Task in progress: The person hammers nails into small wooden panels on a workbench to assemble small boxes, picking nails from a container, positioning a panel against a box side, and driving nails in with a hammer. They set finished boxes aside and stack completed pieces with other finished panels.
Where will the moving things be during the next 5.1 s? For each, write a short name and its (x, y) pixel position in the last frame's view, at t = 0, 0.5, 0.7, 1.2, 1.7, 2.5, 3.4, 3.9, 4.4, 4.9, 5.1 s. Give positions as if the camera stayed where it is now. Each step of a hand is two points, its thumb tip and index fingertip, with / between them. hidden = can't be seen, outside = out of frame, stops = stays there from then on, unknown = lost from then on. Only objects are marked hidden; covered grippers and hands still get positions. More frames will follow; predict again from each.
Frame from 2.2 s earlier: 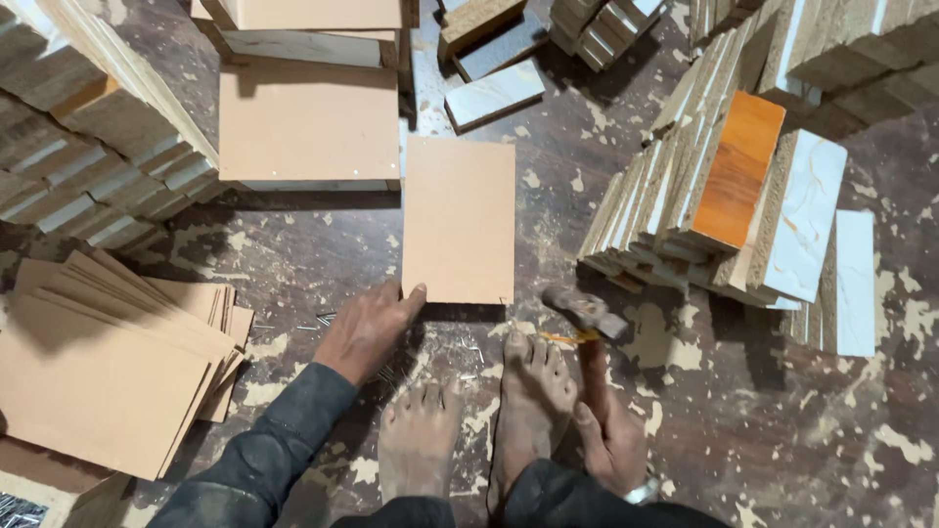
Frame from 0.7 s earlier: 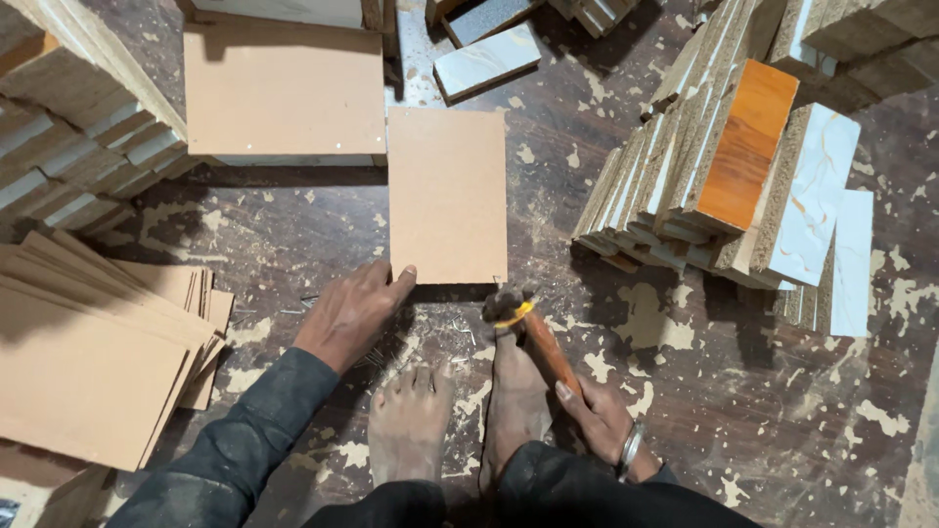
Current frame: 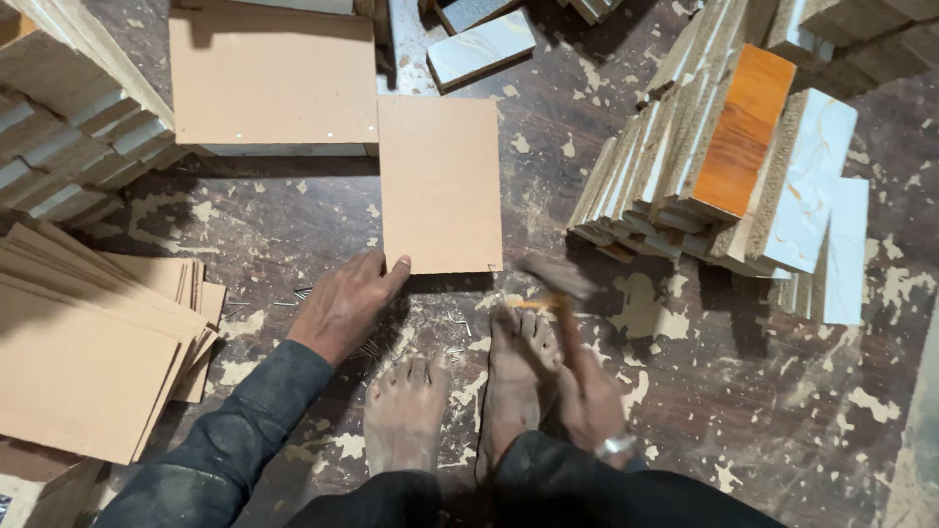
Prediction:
wooden-handled hammer: (569, 334) (557, 314) (598, 336) (547, 322) (564, 324) (567, 327) (603, 366) (542, 317) (554, 305) (592, 300) (564, 312)
right hand: (562, 359)/(567, 341) (561, 357)/(567, 348) (584, 375)/(583, 372) (557, 354)/(548, 382) (558, 365)/(547, 382) (561, 364)/(564, 347) (585, 381)/(591, 358) (548, 354)/(556, 345) (568, 357)/(578, 342) (587, 338)/(593, 335) (561, 343)/(562, 348)

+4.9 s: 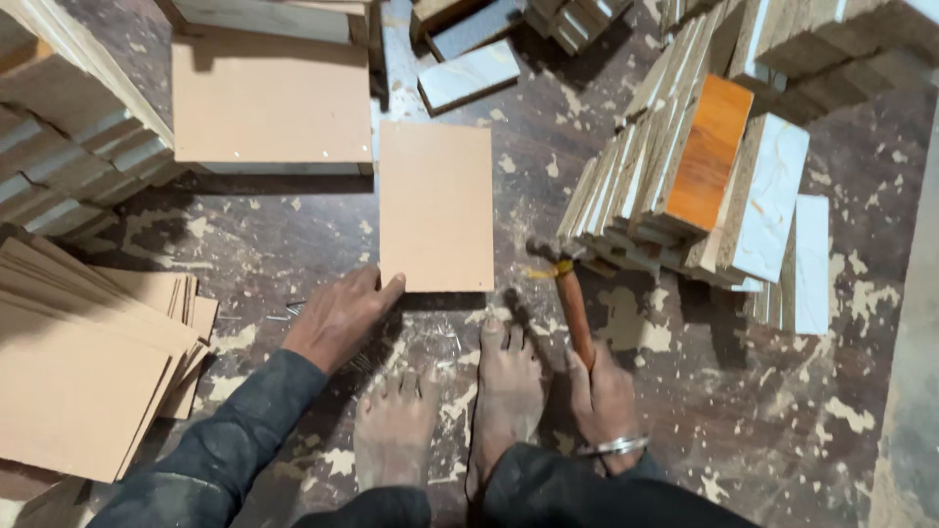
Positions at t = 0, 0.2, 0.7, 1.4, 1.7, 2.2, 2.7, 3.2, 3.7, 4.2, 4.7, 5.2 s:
wooden-handled hammer: (575, 312) (549, 325) (554, 310) (554, 310) (552, 329) (555, 326) (542, 328) (539, 318) (490, 338) (466, 333) (466, 342) (474, 327)
left hand: (366, 297)/(395, 273) (364, 291)/(395, 272) (350, 298)/(397, 273) (361, 329)/(360, 313) (366, 371)/(384, 347) (381, 346)/(388, 346) (395, 369)/(416, 354) (386, 325)/(392, 301) (409, 293)/(405, 281) (413, 288)/(408, 278) (410, 289)/(407, 279) (410, 303)/(395, 273)
right hand: (572, 351)/(578, 349) (547, 357)/(548, 362) (495, 323)/(510, 278) (563, 356)/(594, 322) (561, 371)/(579, 343) (560, 380)/(570, 368) (564, 379)/(550, 371) (561, 391)/(555, 390) (539, 398)/(542, 390) (531, 389)/(534, 370) stops

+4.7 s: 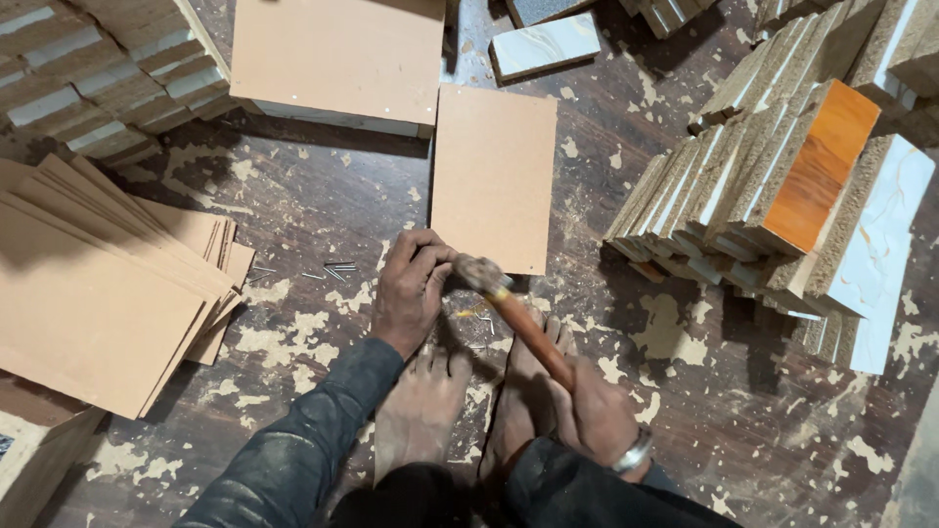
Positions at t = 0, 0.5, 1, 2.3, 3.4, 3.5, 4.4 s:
wooden-handled hammer: (533, 334) (542, 320) (531, 314) (533, 320) (523, 320) (530, 321) (534, 328)
left hand: (451, 264)/(450, 254) (449, 279)/(438, 245) (437, 268)/(435, 247) (439, 265)/(437, 260) (432, 271)/(441, 253) (433, 269)/(441, 256) (435, 270)/(433, 238)

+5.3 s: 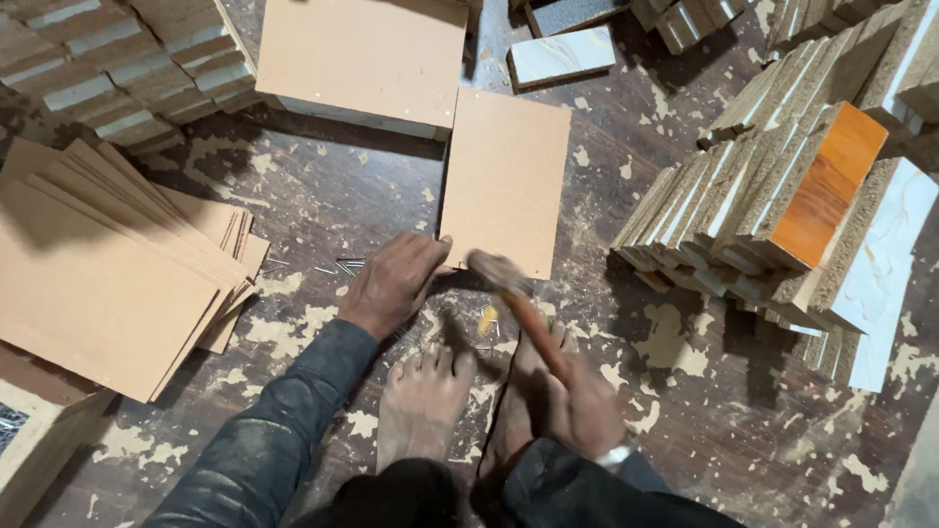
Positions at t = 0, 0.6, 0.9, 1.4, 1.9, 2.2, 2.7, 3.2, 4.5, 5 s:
wooden-handled hammer: (534, 326) (549, 301) (562, 296) (635, 366) (658, 355) (648, 356) (671, 351) stops
tan panel with attached side blocks: (505, 183) (506, 184) (514, 183) (514, 182) (477, 212) (497, 264) (460, 228) (497, 253) (509, 208) (498, 202)
left hand: (443, 265)/(446, 241) (439, 271)/(438, 228) (441, 276)/(436, 222) (465, 229)/(473, 241) (419, 280)/(426, 303) (420, 297)/(453, 295) (384, 277)/(415, 270) (407, 292)/(429, 295) (431, 219)/(404, 165) (433, 268)/(444, 207)
right hand: (550, 369)/(557, 356) (561, 374)/(567, 357) (569, 365)/(577, 354) (608, 419)/(591, 432) (598, 403)/(577, 416) (598, 404)/(576, 412) (601, 399)/(611, 382) (546, 363)/(549, 311) (534, 358)/(536, 314) (713, 266)/(802, 217)

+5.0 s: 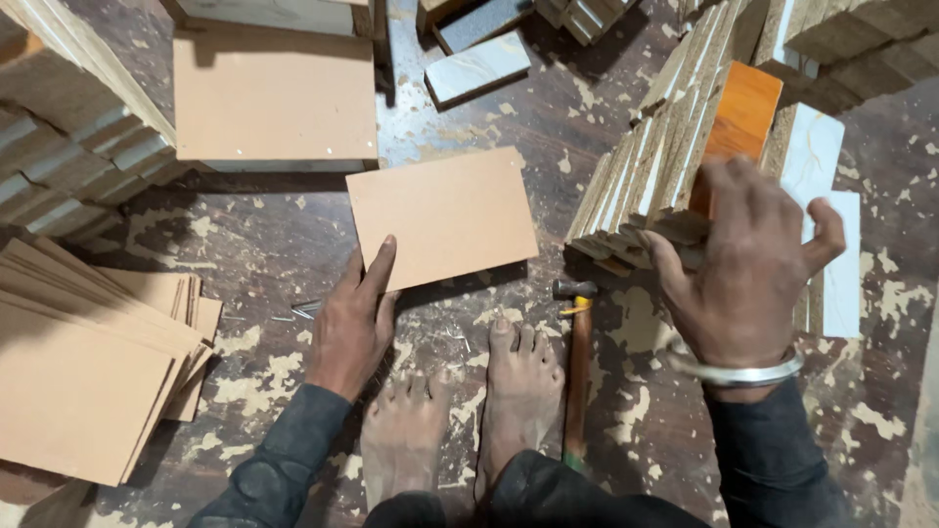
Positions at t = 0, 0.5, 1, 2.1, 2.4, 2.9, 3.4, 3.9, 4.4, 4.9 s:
orange laminated board: (738, 129) (734, 127) (733, 127) (461, 292) (453, 289) (451, 307) (458, 310) (524, 339) (729, 170) (698, 164)
left hand: (391, 295)/(389, 234) (365, 280)/(370, 231) (365, 288)/(368, 239) (377, 285)/(378, 247) (384, 291)/(386, 257) (380, 305)/(372, 285) (413, 331)/(398, 301) (427, 336)/(436, 315) (421, 339)/(439, 326) (429, 310)/(425, 282)
right hand: (657, 243)/(725, 179) (651, 238)/(721, 190) (675, 221)/(717, 184) (508, 307)/(521, 289) (508, 295)/(515, 274) (510, 320)/(514, 297) (524, 327)/(523, 292) (553, 385)/(580, 323) (672, 204)/(751, 229) (828, 311)/(895, 320)

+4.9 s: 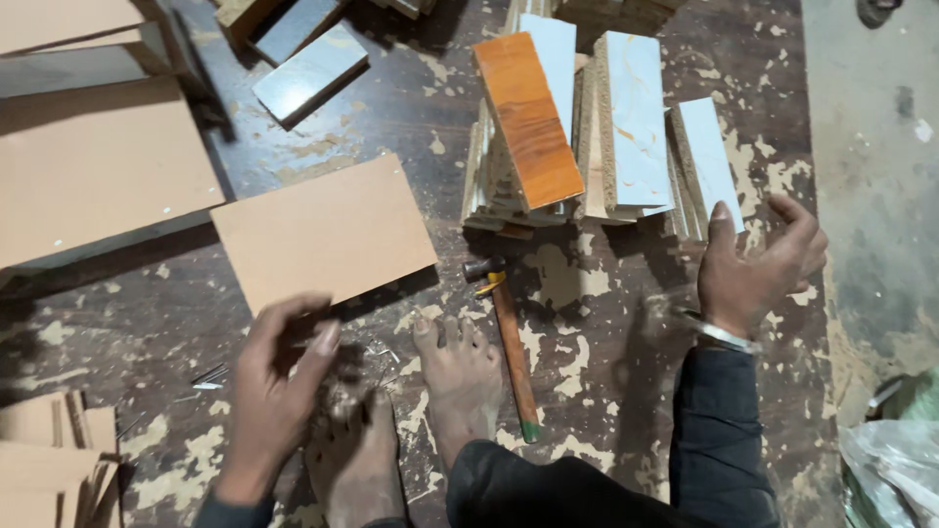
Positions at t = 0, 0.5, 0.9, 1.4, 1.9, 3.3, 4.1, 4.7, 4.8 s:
tan panel with attached side blocks: (326, 235) (326, 237) (334, 233) (333, 242) (338, 233) (335, 231) (345, 233) stops
white laminated board: (707, 164) (729, 205) (594, 311) (394, 308) (381, 298) (381, 288) (388, 295) (405, 280) (397, 291)
left hand: (327, 337)/(320, 307) (322, 337)/(271, 287) (282, 321)/(248, 273) (261, 324)/(241, 280) (285, 324)/(267, 278) (302, 325)/(276, 284) (301, 325)/(279, 285) (294, 319)/(274, 282) (287, 321)/(270, 285)
right hand: (710, 210)/(765, 202) (745, 265)/(763, 255) (644, 339)/(633, 334) (430, 305)/(423, 296) (432, 279)/(426, 276) (431, 241)/(439, 237) (443, 258)/(451, 249) (435, 283)/(457, 202) (433, 290)/(454, 210)

